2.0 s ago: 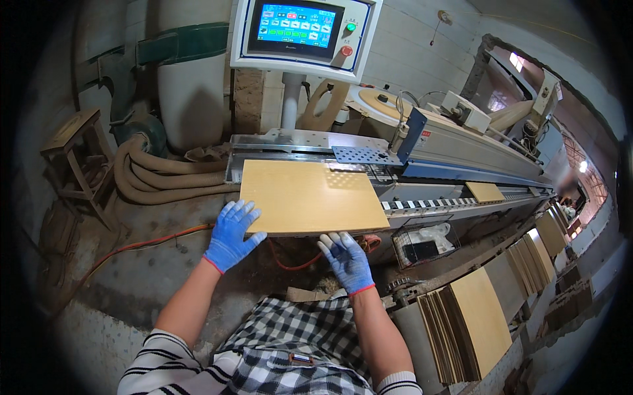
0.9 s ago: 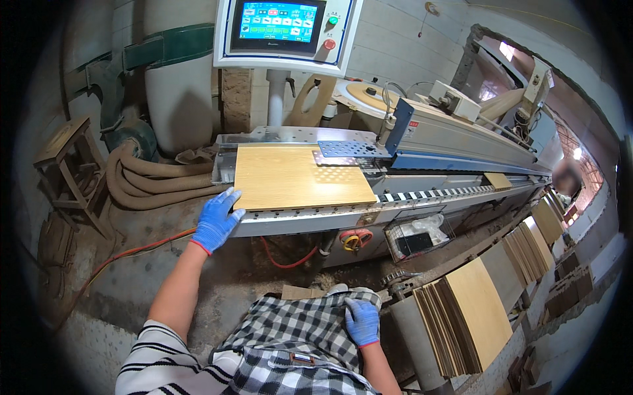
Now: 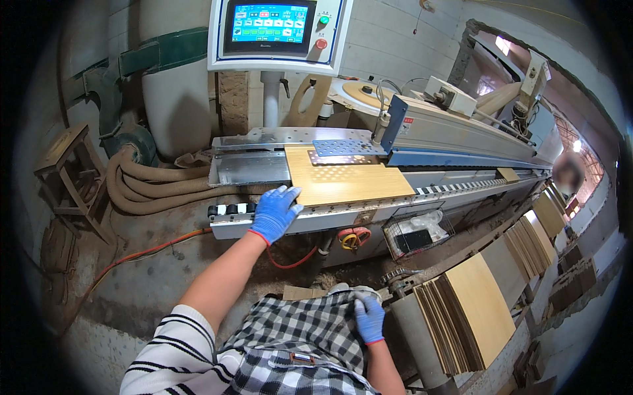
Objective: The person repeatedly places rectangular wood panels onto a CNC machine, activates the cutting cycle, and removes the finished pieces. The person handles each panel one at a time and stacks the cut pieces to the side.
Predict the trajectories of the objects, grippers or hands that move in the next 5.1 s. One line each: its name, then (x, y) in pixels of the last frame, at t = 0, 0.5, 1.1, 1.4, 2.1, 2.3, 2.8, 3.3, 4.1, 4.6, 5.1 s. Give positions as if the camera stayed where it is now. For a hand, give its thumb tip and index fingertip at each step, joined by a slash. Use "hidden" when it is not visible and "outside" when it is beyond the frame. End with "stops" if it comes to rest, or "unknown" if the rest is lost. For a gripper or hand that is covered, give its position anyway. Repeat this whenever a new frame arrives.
light wood rectangular panel: (344, 181) (519, 180) stops
light wood rectangular panel: (482, 306) (484, 307) (479, 309) (473, 311) (412, 272) (352, 236) (283, 180) (304, 187) (318, 200) (351, 202) (444, 180)
left hand: (300, 208)/(296, 191) (307, 213)/(301, 195) (306, 213)/(299, 196) (306, 213)/(300, 195) (275, 238)/(272, 212) (285, 274)/(281, 239) (242, 215)/(231, 195) (246, 209)/(234, 188) (229, 209)/(224, 192) (252, 208)/(246, 191) (294, 203)/(293, 182)
right hand: (359, 302)/(358, 295) (442, 279)/(444, 266) (468, 321)/(457, 321) (465, 327)/(456, 327) (424, 312)/(421, 309) (376, 272)/(372, 267) (331, 231)/(323, 228) (382, 318)/(395, 337) (451, 357)/(445, 356) (383, 368)/(393, 351) outside

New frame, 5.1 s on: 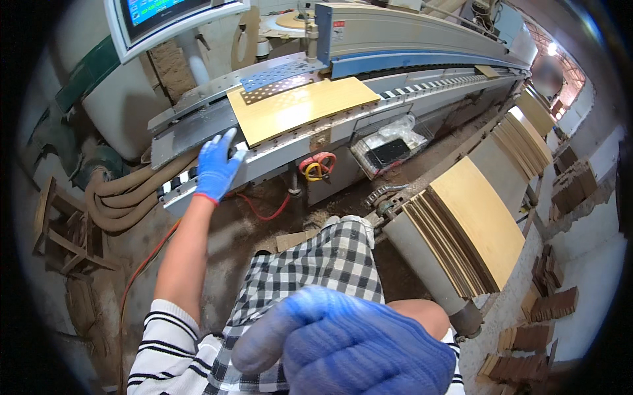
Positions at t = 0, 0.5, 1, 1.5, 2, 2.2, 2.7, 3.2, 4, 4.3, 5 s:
light wood rectangular panel: (478, 217) (484, 218) (478, 221) (474, 225) (420, 199) (338, 171) (174, 150) (187, 135) (186, 132) (175, 129) (239, 100)
left hand: (237, 151)/(229, 130) (187, 170)/(183, 173) (189, 169)/(186, 177) (195, 170)/(192, 176) (204, 179)/(193, 163) (241, 220)/(223, 181) (198, 200)/(181, 181) (198, 178)/(179, 162) (194, 179)/(176, 162) (180, 187)/(172, 172) (242, 152)/(233, 135)
right hand: outside (420, 188)/(424, 177) (425, 237)/(427, 228) (472, 253)/(461, 250) (444, 247)/(438, 242) (376, 217)/(371, 209) (266, 175)/(262, 183) outside/(313, 384) outside (320, 254)/(336, 266) (327, 260)/(340, 271)

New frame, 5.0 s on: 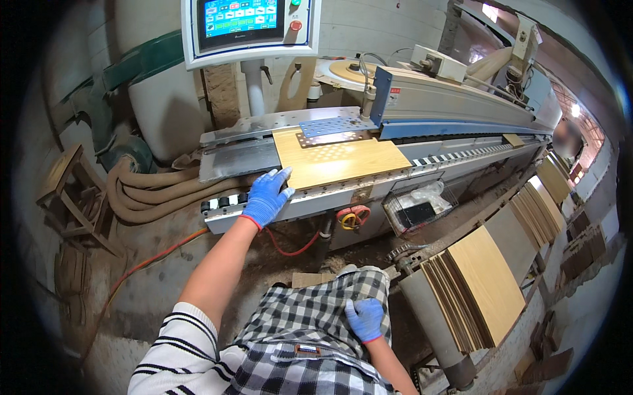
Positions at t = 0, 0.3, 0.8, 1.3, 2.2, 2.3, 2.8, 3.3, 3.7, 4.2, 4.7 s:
light wood rectangular panel: (336, 158) (439, 148) stops
light wood rectangular panel: (488, 281) (488, 281) (489, 280) (485, 283) (363, 223) (317, 213) (257, 169) (260, 160) (262, 161) (273, 157) (332, 156)
left hand: (290, 190)/(285, 172) (250, 190)/(244, 178) (230, 193)/(226, 190) (235, 193)/(229, 191) (282, 250)/(273, 211) (282, 263)/(275, 225) (247, 211)/(234, 188) (256, 201)/(237, 180) (238, 206)/(231, 189) (251, 200)/(245, 186) (297, 192)/(290, 174)
right hand: (345, 302)/(355, 313) (402, 276)/(408, 279) (437, 274)/(441, 259) (481, 309)/(472, 309) (396, 267)/(392, 258) (370, 249)/(365, 241) (336, 238)/(325, 229) (342, 298)/(342, 290) (341, 300)/(341, 291) (341, 300)/(341, 291) (372, 280)/(371, 272)

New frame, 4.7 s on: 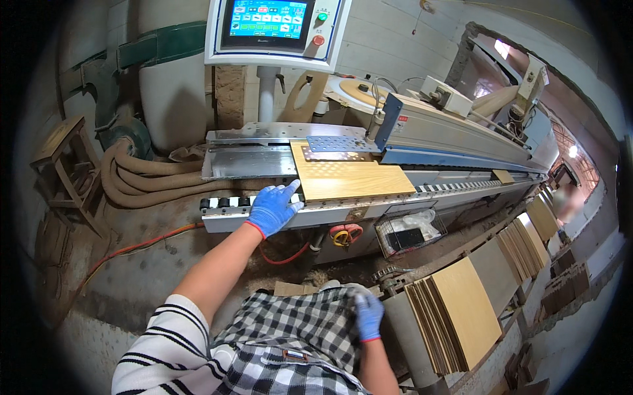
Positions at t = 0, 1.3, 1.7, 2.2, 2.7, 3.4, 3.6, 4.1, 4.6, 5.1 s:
light wood rectangular panel: (349, 177) (438, 180) stops
light wood rectangular panel: (467, 310) (465, 313) (457, 315) (431, 290) (294, 207) (280, 172) (282, 171) (279, 171) (292, 172) (341, 177)
left hand: (297, 204)/(292, 185) (238, 196)/(232, 196) (240, 196)/(234, 197) (245, 209)/(242, 186) (247, 253)/(239, 222) (238, 205)/(229, 182) (239, 205)/(230, 183) (236, 207)/(228, 183) (245, 204)/(239, 185) (298, 203)/(294, 184)
right hand: (358, 297)/(358, 289) (452, 325)/(440, 326) (449, 330)/(434, 333) (440, 334)/(435, 330) (326, 234)/(321, 232) (278, 298)/(279, 280) (270, 293)/(277, 284) (289, 285)/(290, 262) (357, 314)/(359, 305) (410, 307)/(414, 298)

